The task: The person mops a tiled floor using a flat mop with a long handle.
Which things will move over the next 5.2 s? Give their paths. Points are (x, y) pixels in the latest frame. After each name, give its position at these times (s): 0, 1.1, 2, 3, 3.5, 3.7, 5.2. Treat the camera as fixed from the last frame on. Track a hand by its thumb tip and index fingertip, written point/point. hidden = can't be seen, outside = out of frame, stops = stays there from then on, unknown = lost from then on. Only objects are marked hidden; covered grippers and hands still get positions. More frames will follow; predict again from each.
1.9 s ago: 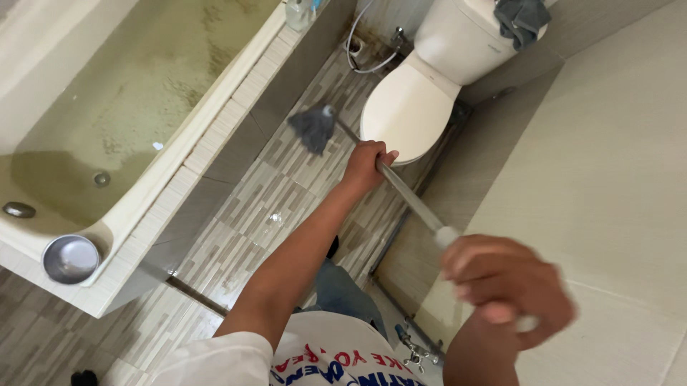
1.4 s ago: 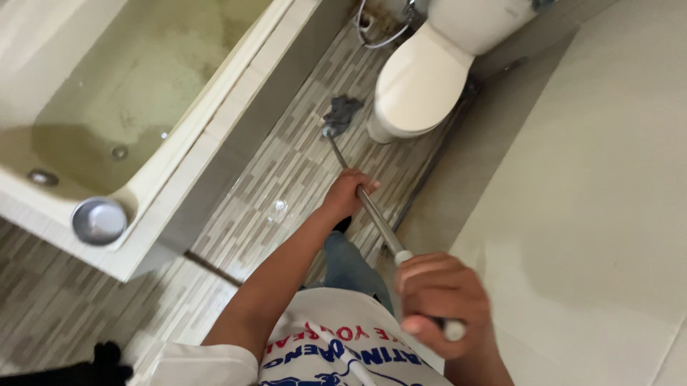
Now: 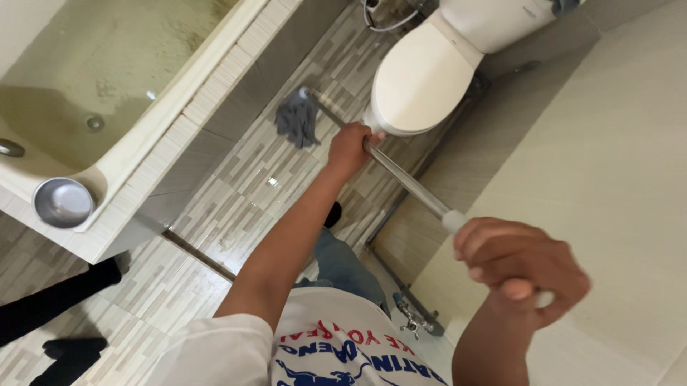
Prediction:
long-handled mop with grey head: (378, 155) (250, 300) (376, 153) (251, 306) (392, 197) (409, 168) (323, 258)
left hand: (384, 135)/(370, 143) (273, 255)/(262, 267) (386, 124)/(371, 133) (276, 250)/(264, 263) (386, 177)/(370, 184) (408, 147)/(390, 156) (328, 220)/(317, 232)
right hand: (528, 298)/(485, 278) outside (440, 320)/(439, 307) outside outside/(572, 352) outside/(539, 343) outside

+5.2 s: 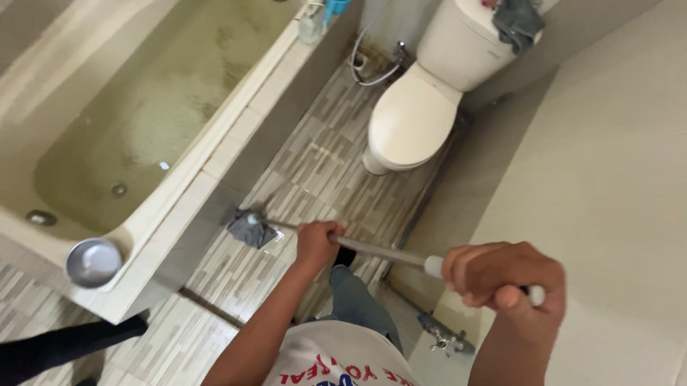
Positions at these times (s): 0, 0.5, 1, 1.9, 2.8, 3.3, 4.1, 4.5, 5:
long-handled mop with grey head: (346, 242) (412, 139) (361, 207) (315, 272) (386, 156) (339, 246) (343, 242) (417, 165) (391, 169)
left hand: (344, 226)/(334, 239) (403, 136)/(390, 147) (366, 189)/(349, 198) (314, 254)/(305, 264) (389, 145)/(379, 152) (342, 220)/(334, 227) (342, 227)/(325, 240) (410, 160)/(390, 171) (395, 155)/(380, 164)
right hand: (520, 298)/(483, 301) (557, 183)/(512, 200) (422, 347)/(427, 335) (470, 303)/(439, 312) (416, 242)/(421, 245) (411, 353)/(399, 335) (506, 261)/(466, 244) (629, 209)/(587, 178) (438, 255)/(432, 240)

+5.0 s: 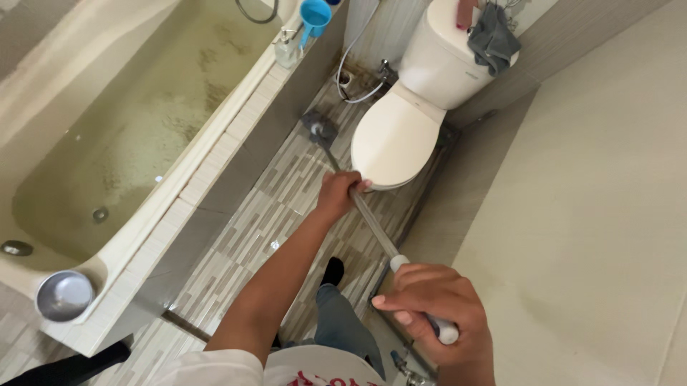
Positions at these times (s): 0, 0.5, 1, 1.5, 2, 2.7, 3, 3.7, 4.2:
long-handled mop with grey head: (361, 204) (288, 311) (253, 337) (344, 235) (370, 188) (304, 281) (259, 335) (328, 262) (379, 182)
left hand: (372, 182)/(358, 190) (305, 277)/(292, 285) (270, 311)/(267, 310) (339, 229)/(339, 228) (378, 166)/(360, 177) (315, 257)/(304, 256) (272, 305)/(264, 308) (325, 250)/(325, 251) (375, 166)/(360, 180)
right hand: (397, 311)/(389, 296) outside (351, 369)/(319, 366) (562, 253)/(535, 228) (500, 352)/(473, 323) outside outside (478, 310)/(446, 298) (461, 282)/(438, 263)

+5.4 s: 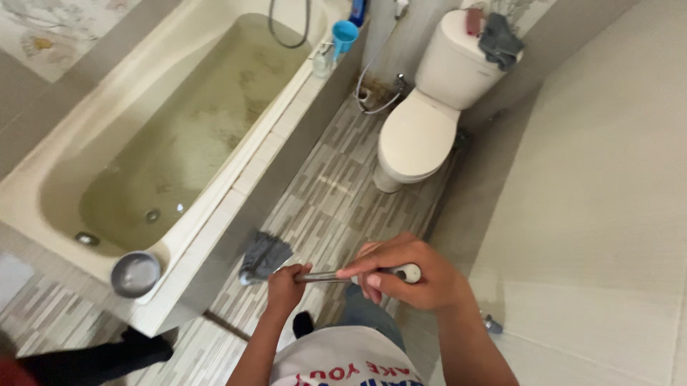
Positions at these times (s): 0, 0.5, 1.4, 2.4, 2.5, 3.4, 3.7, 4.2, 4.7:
long-handled mop with grey head: (312, 277) (357, 203) (369, 190) (323, 237) (337, 220) (384, 163) (360, 199) (308, 271) (375, 196)
left hand: (310, 267)/(303, 276) (350, 212)/(345, 218) (372, 185)/(363, 189) (326, 236)/(315, 244) (338, 218)/(328, 227) (392, 162)/(381, 166) (369, 192)/(355, 199) (311, 253)/(303, 270) (365, 194)/(359, 209)
right hand: (372, 282)/(344, 276) (462, 180)/(445, 157) (395, 245)/(380, 230) (416, 198)/(398, 181) (449, 178)/(430, 162) (417, 218)/(397, 199) (413, 238)/(393, 217) (392, 247)/(370, 239) (517, 157)/(502, 135)

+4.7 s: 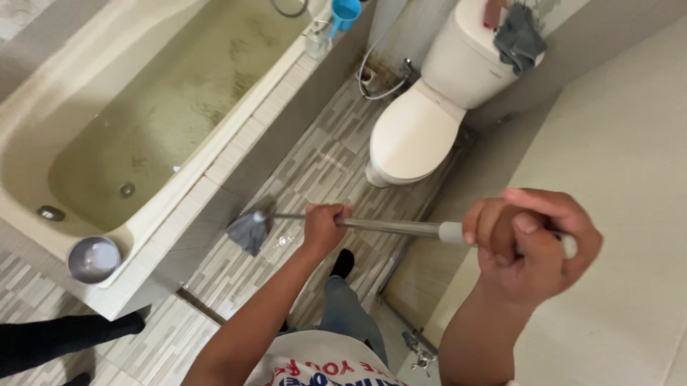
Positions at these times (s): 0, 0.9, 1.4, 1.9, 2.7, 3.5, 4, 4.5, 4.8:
long-handled mop with grey head: (356, 223) (373, 193) (309, 273) (330, 234) (389, 155) (315, 250) (311, 235) (386, 159) (399, 128)
left hand: (350, 206)/(342, 221) (380, 179)/(368, 186) (313, 266)/(304, 268) (329, 230)/(331, 227) (398, 145)/(383, 162) (322, 246)/(313, 245) (316, 233)/(310, 242) (384, 158)/(378, 168) (405, 119)/(391, 137)
right hand: (526, 225)/(511, 197) (408, 263)/(395, 243) (397, 296)/(370, 277) (472, 204)/(447, 180) (455, 234)/(437, 225) (383, 281)/(357, 266) (409, 199)/(385, 213) (551, 165)/(515, 153) (482, 178)/(467, 166)

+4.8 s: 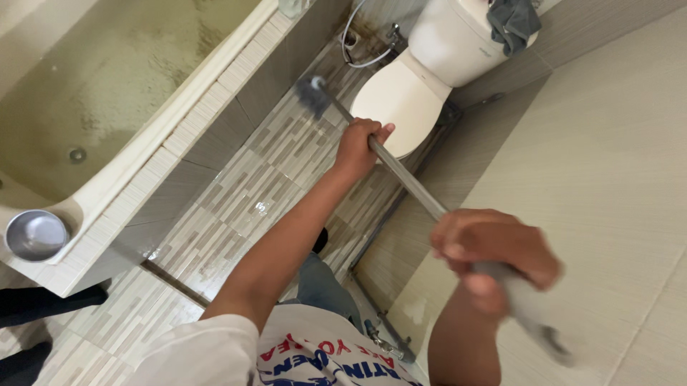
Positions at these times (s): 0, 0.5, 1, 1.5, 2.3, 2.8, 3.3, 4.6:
long-handled mop with grey head: (383, 154) (355, 203) (277, 287) (268, 270) (340, 160) (276, 263) (241, 298) (328, 213)
left hand: (391, 128)/(373, 146) (369, 178)/(354, 185) (293, 264)/(275, 270) (285, 234)/(267, 255) (353, 138)/(338, 150) (295, 230)/(277, 242) (253, 269)/(243, 284) (335, 193)/(331, 196)
right hand: (482, 281)/(463, 252) (377, 249)/(370, 245) (340, 349)/(322, 337) (354, 320)/(341, 323) (342, 217)/(346, 225) (299, 373)/(306, 364) (306, 327)/(296, 336) (365, 286)/(371, 288)

